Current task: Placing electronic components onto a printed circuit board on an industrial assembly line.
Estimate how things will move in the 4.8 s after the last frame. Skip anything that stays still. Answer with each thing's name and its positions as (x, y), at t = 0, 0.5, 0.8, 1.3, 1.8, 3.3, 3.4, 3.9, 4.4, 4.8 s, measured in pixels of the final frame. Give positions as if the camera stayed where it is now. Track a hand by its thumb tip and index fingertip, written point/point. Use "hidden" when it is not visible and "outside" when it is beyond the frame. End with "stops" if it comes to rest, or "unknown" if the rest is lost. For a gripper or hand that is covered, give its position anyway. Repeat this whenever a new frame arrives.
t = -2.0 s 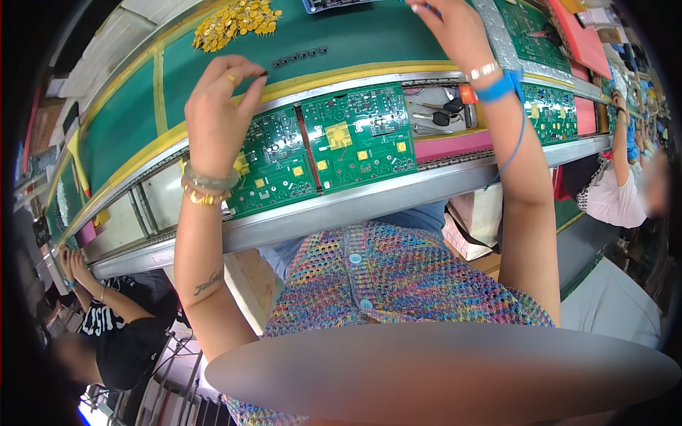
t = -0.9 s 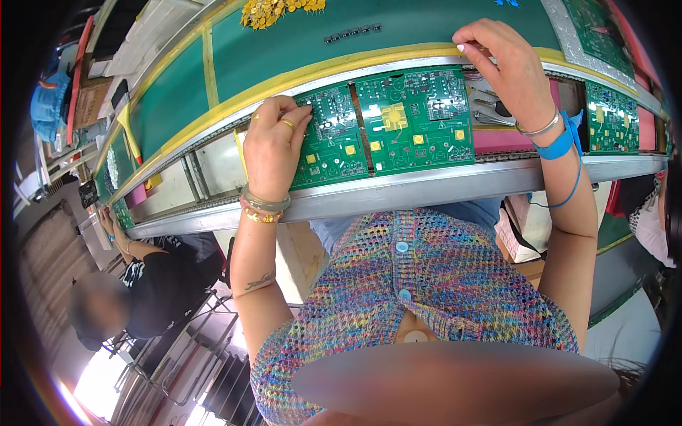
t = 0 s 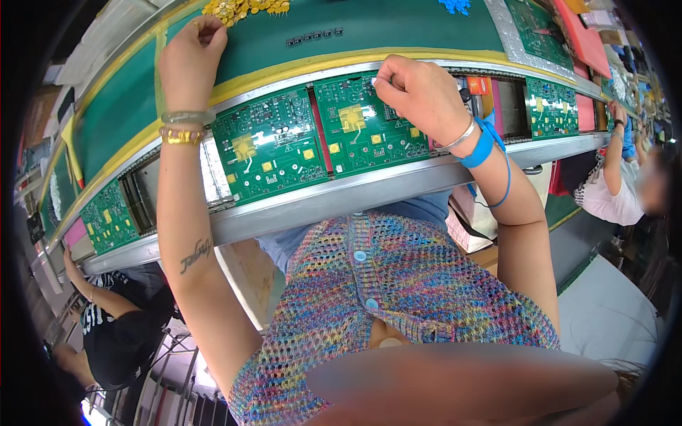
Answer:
blue disc capacitor: (374, 80) (369, 81) (390, 82) stops
yellow disc capacitor: hidden (248, 60) (283, 133) (336, 172) (341, 169) hidden hidden hidden hidden (370, 163)
blue disc capacitor: hidden hidden hidden hidden hidden (275, 111) (269, 110) (259, 107) (275, 104) (289, 102)
yellow disc capacitor: hidden hidden hidden hidden hidden (243, 12) (238, 18) (238, 152) (255, 149) (272, 155)
left hand: (226, 28)/(221, 28) (245, 63)/(244, 53) (273, 137)/(267, 134) (326, 181)/(319, 181) (322, 180)/(314, 183) (239, 20)/(230, 21) (231, 41)/(227, 38) (230, 157)/(231, 150) (249, 154)/(254, 156) (268, 163)/(263, 160)
right hand: (379, 83)/(387, 87) (380, 83)/(390, 87) (414, 14)/(421, 8) outside (429, 22)/(432, 22) (291, 109)/(301, 103) (284, 104)/(297, 101) (281, 101)/(298, 102) (282, 88)/(307, 82) outside

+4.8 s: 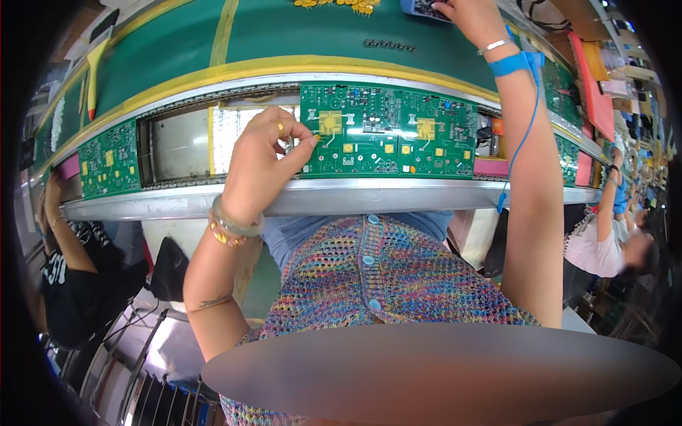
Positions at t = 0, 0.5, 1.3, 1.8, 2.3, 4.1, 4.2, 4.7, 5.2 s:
yellow disc capacitor: (319, 137) (296, 170) (304, 165) hidden hidden hidden hidden hidden hidden
black cylindrical capacitor: hidden hidden hidden (470, 136) (465, 163) stops
black cylindrical capacitor: hidden hidden hidden hidden hidden (374, 160) (377, 159) (385, 164) (387, 166)
left hand: (313, 144)/(308, 140) (294, 179)/(289, 178) (303, 165)/(289, 167) outside (457, 5)/(459, 3) (364, 164)/(356, 156) (365, 162)/(358, 155) (368, 162)/(361, 158) (327, 140)/(336, 130)
right hand: (442, 5)/outside (427, 1)/outside (447, 53)/(445, 44) (474, 142)/(471, 129) (469, 168)/(475, 162) outside outside (470, 17)/(464, 14) (473, 172)/(473, 164)

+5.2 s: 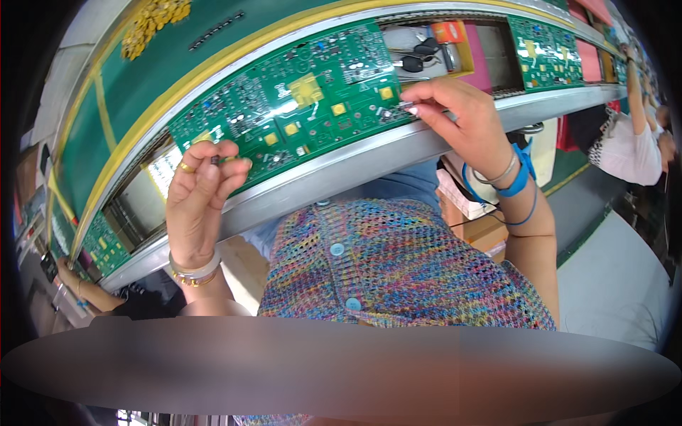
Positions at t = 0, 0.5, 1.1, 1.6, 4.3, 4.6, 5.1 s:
green circuit board: (229, 130) (229, 130) (229, 130) (229, 130) (520, 56) (563, 56) (547, 53)
green circuit board: (332, 85) (332, 85) (332, 85) (332, 85) (590, 69) (603, 71) (595, 60)
green circuit board: hidden hidden hidden hidden hidden (107, 244) (113, 231)
green circuit board: hidden hidden hidden (102, 240) (102, 240) (125, 224) (138, 207)
black cylindrical capacitor: (406, 105) (400, 110) (387, 113) (391, 113) hidden hidden hidden
black cylindrical capacitor: (216, 161) (232, 171) (253, 174) (269, 163) hidden hidden hidden
left hand: (212, 164)/(217, 149) (228, 176)/(236, 160) (249, 183)/(244, 168) (258, 173)/(263, 161) unknown
right hand: (416, 110)/(410, 100) (411, 111)/(413, 100) (401, 119)/(413, 107) (347, 208)/(350, 195) (485, 86)/(486, 77) (527, 69)/(528, 62) (413, 36)/(407, 24)

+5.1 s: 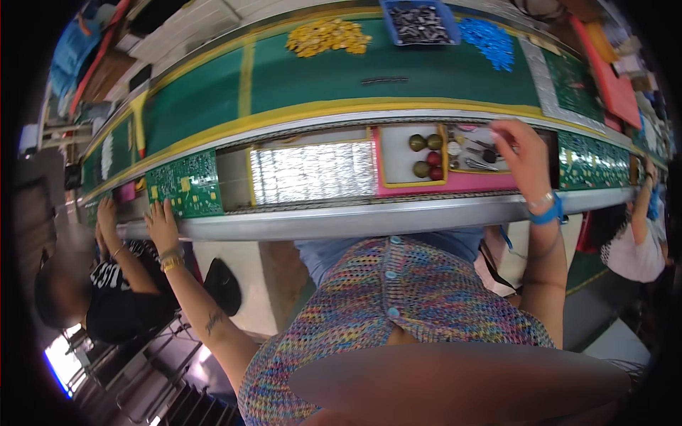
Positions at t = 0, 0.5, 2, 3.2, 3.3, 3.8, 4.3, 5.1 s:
green circuit board: (162, 190) (326, 164) (354, 160) stops
green circuit board: (197, 183) (413, 159) (436, 158) stops
small black component: hidden (404, 79) (432, 132) hidden hidden hidden hidden hidden
small black component: hidden hidden (300, 159) (355, 138) (354, 137) hidden hidden hidden
blue disc capacitor: hidden hidden hidden hidden hidden (499, 64) (471, 129) (439, 122)
yellow disc capacitor: hidden hidden hidden hidden hidden hidden (325, 43) (357, 146)
left hand: (168, 212)/(162, 199) (334, 221)/(311, 180) (296, 167)/(296, 158) (351, 145)/(350, 136) (350, 146)/(349, 138) (353, 146)/(354, 134) (324, 39)/(318, 37) (349, 152)/(343, 147)
right hand: (497, 136)/(496, 126) (414, 80)/(415, 75) (439, 142)/(439, 134) (496, 72)/(501, 71) (495, 70)/(500, 69) (500, 70)/(502, 71) (465, 133)/(468, 135) (441, 124)/(450, 128)

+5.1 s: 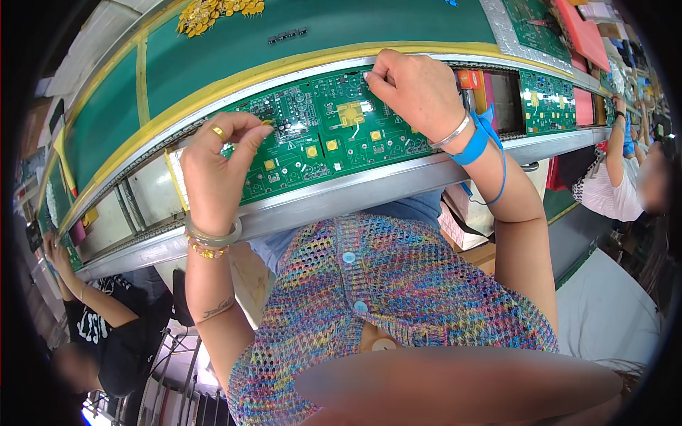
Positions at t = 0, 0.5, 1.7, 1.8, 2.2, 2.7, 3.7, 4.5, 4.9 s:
yellow disc capacitor: (269, 124) (327, 174) (335, 167) stops
blue disc capacitor: hidden hidden (409, 18) (398, 44) (303, 112) (266, 103) hidden (259, 106) (259, 106)
yellow disc capacitor: hidden hidden hidden hidden hidden (283, 0) (244, 187) (241, 198) (240, 197)
left hand: (263, 131)/(256, 127) (322, 184)/(314, 182) (256, 55)/(248, 58) (252, 16)/(244, 12) (271, 11)/(265, 7) outside/(274, 0) (243, 193)/(236, 192) (241, 205)/(237, 207) (236, 204)/(232, 206)
right hand: (373, 75)/(386, 78) outside (408, 23)/(415, 20) (397, 45)/(395, 43) (316, 109)/(326, 106) (285, 93)/(298, 93) (328, 94)/(344, 86) (361, 99)/(363, 92) (359, 102)/(361, 96)

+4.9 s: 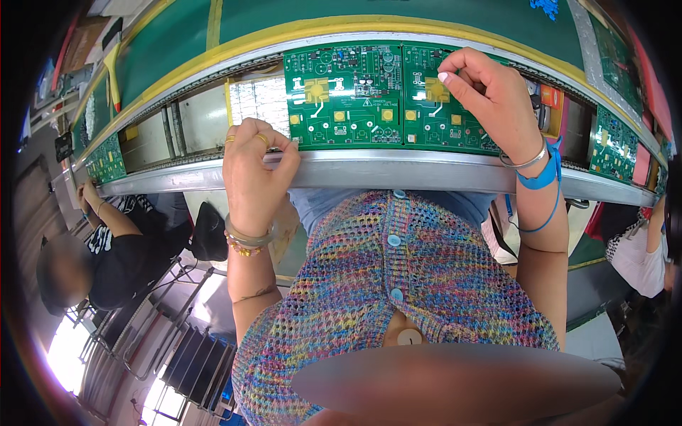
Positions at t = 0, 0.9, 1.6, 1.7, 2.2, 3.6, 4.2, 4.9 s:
black cylindrical capacitor: hidden hidden hidden hidden (420, 64) (393, 132) (397, 133) (402, 135)
black cylindrical capacitor: hidden hidden hidden hidden hidden (506, 56) (512, 114) (489, 141)
left hand: (290, 148)/(285, 149) (299, 143)/(288, 145) outside outside (393, 80)/(403, 64) (363, 138)/(385, 127) outside (406, 14)/(417, 0)
right hand: (445, 81)/(448, 76) (444, 86)/(449, 82) outside outside outside (504, 56)/(504, 43) (515, 124)/(517, 108) (493, 146)/(498, 137)

